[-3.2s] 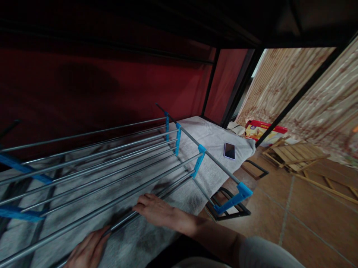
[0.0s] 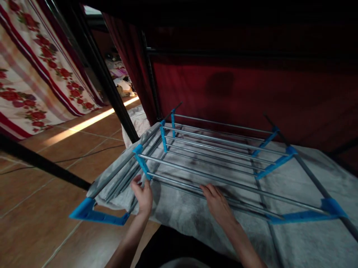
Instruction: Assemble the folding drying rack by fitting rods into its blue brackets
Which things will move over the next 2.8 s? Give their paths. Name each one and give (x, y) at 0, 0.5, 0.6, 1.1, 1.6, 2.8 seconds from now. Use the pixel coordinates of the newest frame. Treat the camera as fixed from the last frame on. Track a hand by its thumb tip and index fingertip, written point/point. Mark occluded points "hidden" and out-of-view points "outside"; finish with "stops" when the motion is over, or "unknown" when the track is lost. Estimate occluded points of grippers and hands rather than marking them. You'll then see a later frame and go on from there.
left hand: (148, 179)/(143, 176) (150, 173)/(149, 168) stops
right hand: (210, 196)/(199, 188) (204, 193)/(199, 188) (204, 193)/(199, 188) (206, 194)/(199, 188) (205, 193)/(199, 188) (194, 191)/(190, 185)

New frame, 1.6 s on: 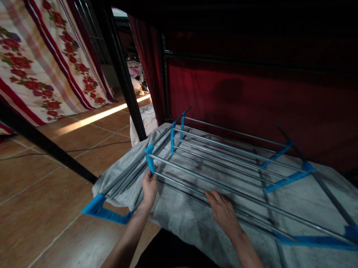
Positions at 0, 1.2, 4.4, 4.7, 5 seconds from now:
left hand: (157, 172)/(156, 168) (158, 172)/(157, 168) (160, 164)/(158, 168) (155, 168)/(154, 164) (155, 182)/(156, 177)
right hand: (211, 201)/(204, 194) (199, 197)/(196, 190) (291, 237)/(287, 241) (290, 240)/(290, 237) (280, 246)/(287, 242)

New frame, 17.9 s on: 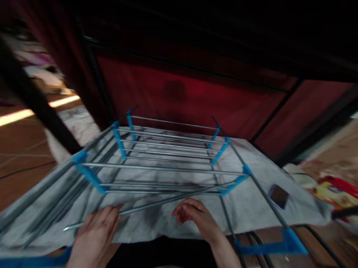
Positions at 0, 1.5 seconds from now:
metal drying rack with blue brackets: (169, 158) (160, 157)
right hand: (182, 204)/(177, 211) (125, 188)/(121, 181)

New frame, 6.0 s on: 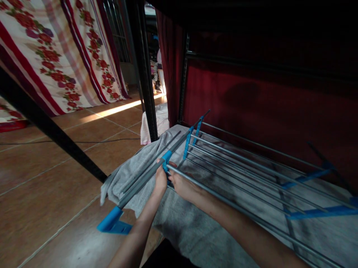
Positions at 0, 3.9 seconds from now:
metal drying rack with blue brackets: (232, 181) (235, 173)
left hand: (160, 160)/(172, 168) (190, 147)/(189, 143)
right hand: (169, 178)/(165, 172) (201, 152)/(201, 154)

